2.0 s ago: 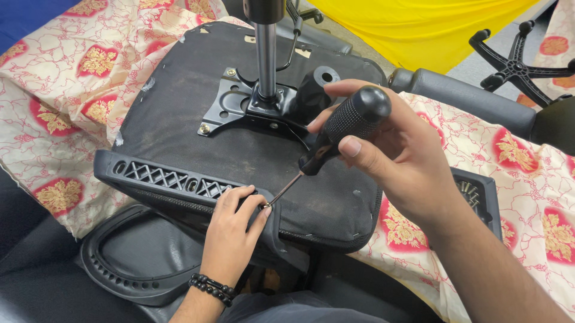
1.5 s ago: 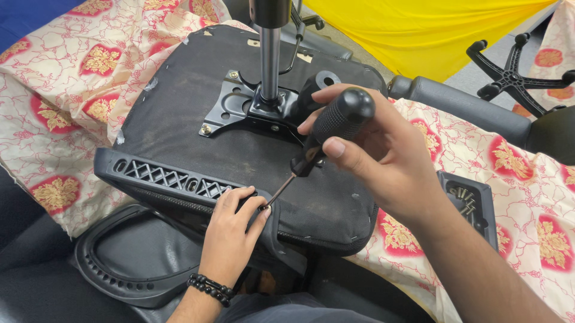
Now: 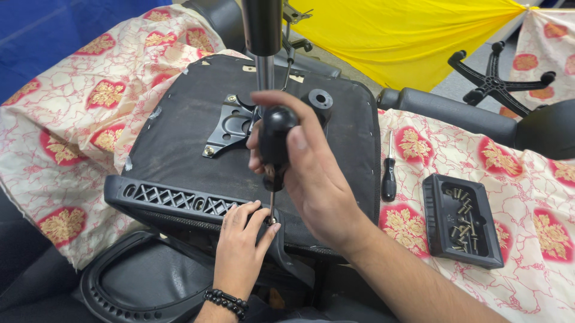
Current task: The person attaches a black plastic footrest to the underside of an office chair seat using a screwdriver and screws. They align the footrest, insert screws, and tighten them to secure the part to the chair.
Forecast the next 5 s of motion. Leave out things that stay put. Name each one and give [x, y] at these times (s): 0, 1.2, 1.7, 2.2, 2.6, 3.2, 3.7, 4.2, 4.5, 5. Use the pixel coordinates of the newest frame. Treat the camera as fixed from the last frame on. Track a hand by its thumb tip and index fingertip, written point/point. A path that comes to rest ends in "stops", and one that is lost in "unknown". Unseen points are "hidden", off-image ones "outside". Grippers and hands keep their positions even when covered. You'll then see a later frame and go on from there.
large black-handled screwdriver: [275, 160] [273, 170] [273, 170] [271, 168] [276, 163] [288, 163] [287, 164] [291, 161] [288, 156] [287, 161]
right hand: [297, 135]/[265, 103] [257, 152]/[281, 111] [289, 134]/[267, 116] [296, 138]/[260, 125] [307, 135]/[265, 108] [314, 149]/[299, 118] [307, 158]/[310, 117] [307, 140]/[291, 115] [322, 132]/[285, 111] [310, 147]/[293, 120]

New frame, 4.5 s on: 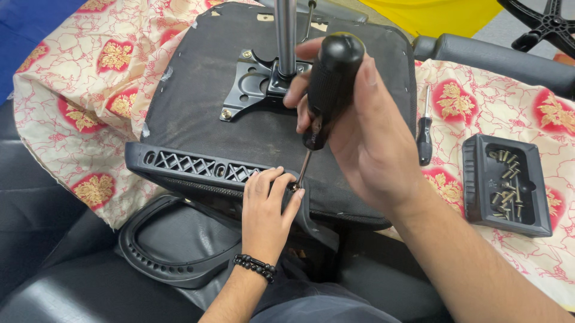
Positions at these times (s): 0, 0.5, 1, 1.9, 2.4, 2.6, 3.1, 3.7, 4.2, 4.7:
large black-handled screwdriver: [322, 112] [322, 118] [304, 138] [317, 143] [323, 128] [330, 129] [320, 131] [320, 133] [322, 134] [334, 136]
brass-coloured screw: [296, 187] [296, 186] [297, 185] [294, 189] [294, 189] [294, 189] [293, 187] [295, 189] [293, 190] [283, 195]
right hand: [370, 76]/[314, 57] [355, 97]/[326, 67] [300, 151]/[309, 99] [316, 162]/[317, 116] [339, 129]/[325, 89] [378, 113]/[325, 75] [357, 124]/[323, 81] [317, 137]/[322, 77] [335, 149]/[316, 73] [364, 146]/[342, 99]

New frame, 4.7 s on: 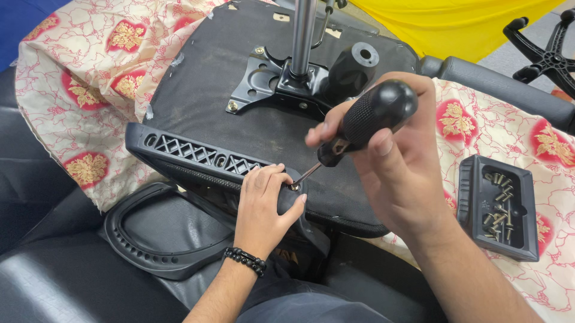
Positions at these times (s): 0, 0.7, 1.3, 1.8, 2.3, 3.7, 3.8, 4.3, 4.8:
large black-handled screwdriver: [350, 135] [344, 115] [345, 128] [340, 121] [354, 135] [358, 120] [355, 118] [338, 122] [346, 120]
right hand: [381, 145]/[361, 101] [395, 82]/[356, 59] [343, 134]/[347, 57] [356, 115]/[342, 80] [360, 132]/[337, 99] [425, 83]/[358, 70] [418, 86]/[363, 85] [359, 115]/[344, 80] [369, 101]/[362, 65]

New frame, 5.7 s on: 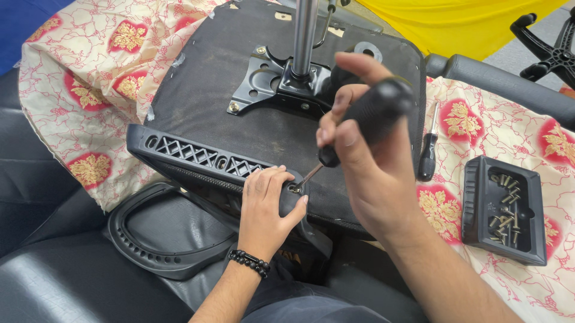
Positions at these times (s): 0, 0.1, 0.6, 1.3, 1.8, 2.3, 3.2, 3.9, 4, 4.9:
large black-handled screwdriver: [349, 135] [349, 136] [338, 125] [341, 127] [341, 125] [306, 135] [353, 126] [349, 126] [339, 118] [328, 133]
brass-coloured screw: [296, 189] [297, 189] [296, 189] [295, 187] [296, 187] [299, 190] [304, 189] [305, 186] [305, 187] [311, 193]
right hand: [349, 128]/[346, 67] [417, 124]/[347, 63] [396, 91]/[339, 76] [410, 98]/[349, 84] [396, 101]/[344, 85] [315, 133]/[296, 87] [335, 109]/[335, 81] [320, 92]/[331, 103] [314, 103]/[322, 100] [299, 124]/[312, 89]

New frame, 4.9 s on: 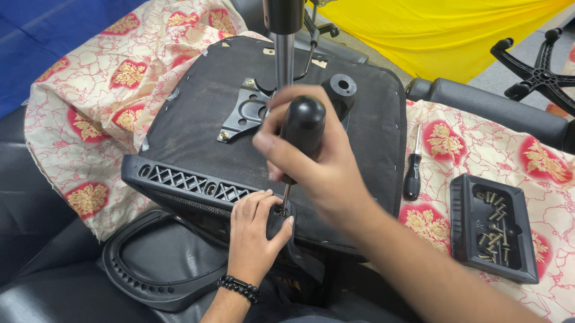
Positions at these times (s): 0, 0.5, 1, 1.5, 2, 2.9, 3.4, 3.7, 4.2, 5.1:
large black-handled screwdriver: [296, 154] [300, 165] [288, 177] [292, 166] [298, 174] [282, 189] [288, 157] [280, 168] [292, 177] [452, 172]
left hand: [290, 221]/[277, 202] [289, 223]/[277, 203] [291, 221]/[274, 203] [291, 219]/[277, 202] [290, 220]/[277, 203] [293, 222]/[275, 200] [290, 215]/[279, 201] [288, 214]/[279, 202] [288, 215]/[280, 202] [277, 220]/[276, 213]
right hand: [267, 147]/[279, 116] [259, 150]/[278, 165] [256, 196]/[245, 146] [257, 169]/[272, 174] [267, 187]/[285, 181] [244, 214]/[268, 206] [250, 153]/[272, 160] [237, 165]/[261, 174] [250, 178]/[273, 180] [475, 132]/[470, 128]

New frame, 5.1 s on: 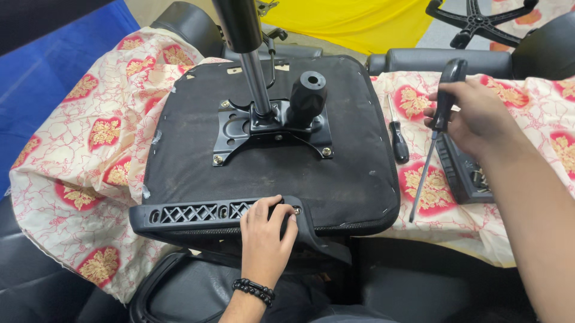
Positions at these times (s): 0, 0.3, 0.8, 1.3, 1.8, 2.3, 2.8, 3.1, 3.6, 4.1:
large black-handled screwdriver: [438, 127] [435, 150] [426, 150] [416, 155] stops
brass-coloured screw: hidden hidden hidden hidden hidden hidden hidden hidden [479, 164] [453, 148]
left hand: [293, 218]/[290, 212] [292, 219]/[290, 210] [291, 219]/[288, 203] [304, 206]/[305, 197] [311, 201]/[311, 195] [322, 201]/[322, 196] [321, 200]/[322, 196] [321, 199]/[322, 196] [320, 200]/[321, 197] [304, 205]/[306, 198]
right hand: [447, 86]/[441, 84] [422, 129]/[434, 108] [417, 136]/[422, 105] [420, 135]/[426, 118] [494, 165]/[489, 160] [491, 182]/[482, 178] [477, 181]/[473, 174] [478, 183]/[470, 172] [491, 164]/[482, 162] [469, 146]/[463, 142]

